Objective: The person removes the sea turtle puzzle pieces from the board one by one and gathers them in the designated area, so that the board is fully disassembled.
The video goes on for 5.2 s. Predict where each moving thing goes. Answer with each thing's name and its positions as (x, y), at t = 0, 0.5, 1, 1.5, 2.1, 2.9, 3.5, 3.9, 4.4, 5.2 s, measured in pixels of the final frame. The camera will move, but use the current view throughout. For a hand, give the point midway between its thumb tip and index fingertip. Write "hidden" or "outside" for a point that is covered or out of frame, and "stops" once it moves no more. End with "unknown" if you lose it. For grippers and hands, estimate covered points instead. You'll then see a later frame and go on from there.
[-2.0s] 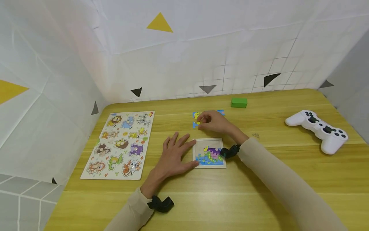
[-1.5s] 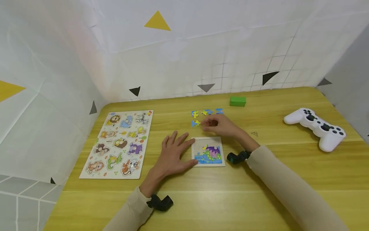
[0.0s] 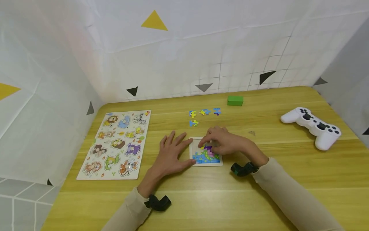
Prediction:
yellow, green and purple puzzle piece: (206, 151) (205, 150) (206, 151) (205, 150) (206, 150) (209, 136) (208, 126) (206, 123) stops
right hand: (210, 149) (210, 149) (209, 150) (207, 151) (208, 150) (212, 136) (210, 126) (209, 124) (208, 123) (213, 133)

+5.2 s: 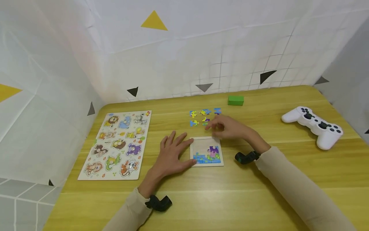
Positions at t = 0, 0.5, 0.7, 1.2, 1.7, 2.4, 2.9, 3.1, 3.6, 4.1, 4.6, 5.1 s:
purple puzzle piece: (214, 150) (214, 150) (214, 150) (213, 150) (213, 150) (213, 149) (213, 149) (213, 149) (216, 137) (222, 130) (221, 126) (220, 121)
right hand: (213, 133) (215, 146) (215, 148) (216, 152) (217, 153) (216, 152) (216, 151) (216, 151) (219, 138) (224, 132) (224, 128) (222, 123)

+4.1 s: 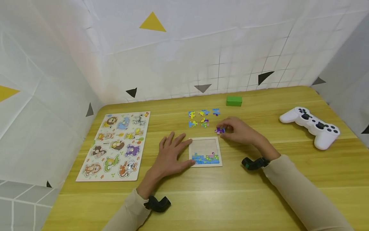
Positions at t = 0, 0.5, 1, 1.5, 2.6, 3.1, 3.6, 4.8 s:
purple puzzle piece: (220, 130) (220, 127) (218, 122) stops
right hand: (223, 132) (223, 128) (221, 123) (219, 122) (209, 144) (203, 162) stops

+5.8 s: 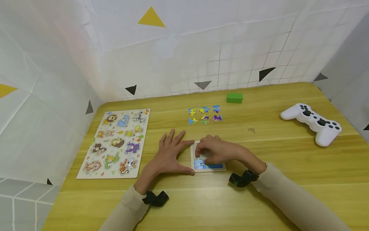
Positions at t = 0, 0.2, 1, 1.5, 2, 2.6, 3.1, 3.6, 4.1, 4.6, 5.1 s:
blue corner puzzle piece: (199, 164) (199, 164) (199, 159) (201, 138) (196, 133) (194, 134) stops
right hand: (205, 161) (205, 161) (202, 155) (203, 135) (199, 130) (196, 133) (196, 134) (195, 133) (197, 130) (208, 139) (211, 157)

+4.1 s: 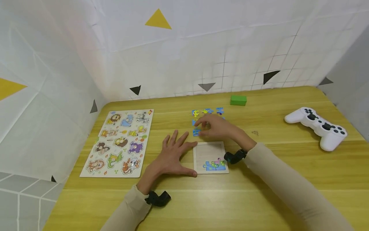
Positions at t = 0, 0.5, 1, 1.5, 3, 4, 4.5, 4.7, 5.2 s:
blue and green edge puzzle piece: (210, 166) (210, 166) (210, 166) (210, 166) (210, 165) (211, 141) (211, 134) stops
right hand: (201, 131) (211, 140) (214, 159) (215, 163) (214, 163) (217, 141) (216, 133) stops

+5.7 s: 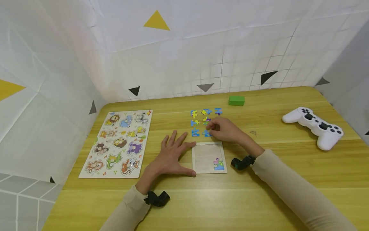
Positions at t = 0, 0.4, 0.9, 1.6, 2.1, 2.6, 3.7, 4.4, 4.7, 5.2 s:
right hand: (212, 132) (214, 134) (214, 133) (214, 132) (214, 136) (218, 152) (221, 168) stops

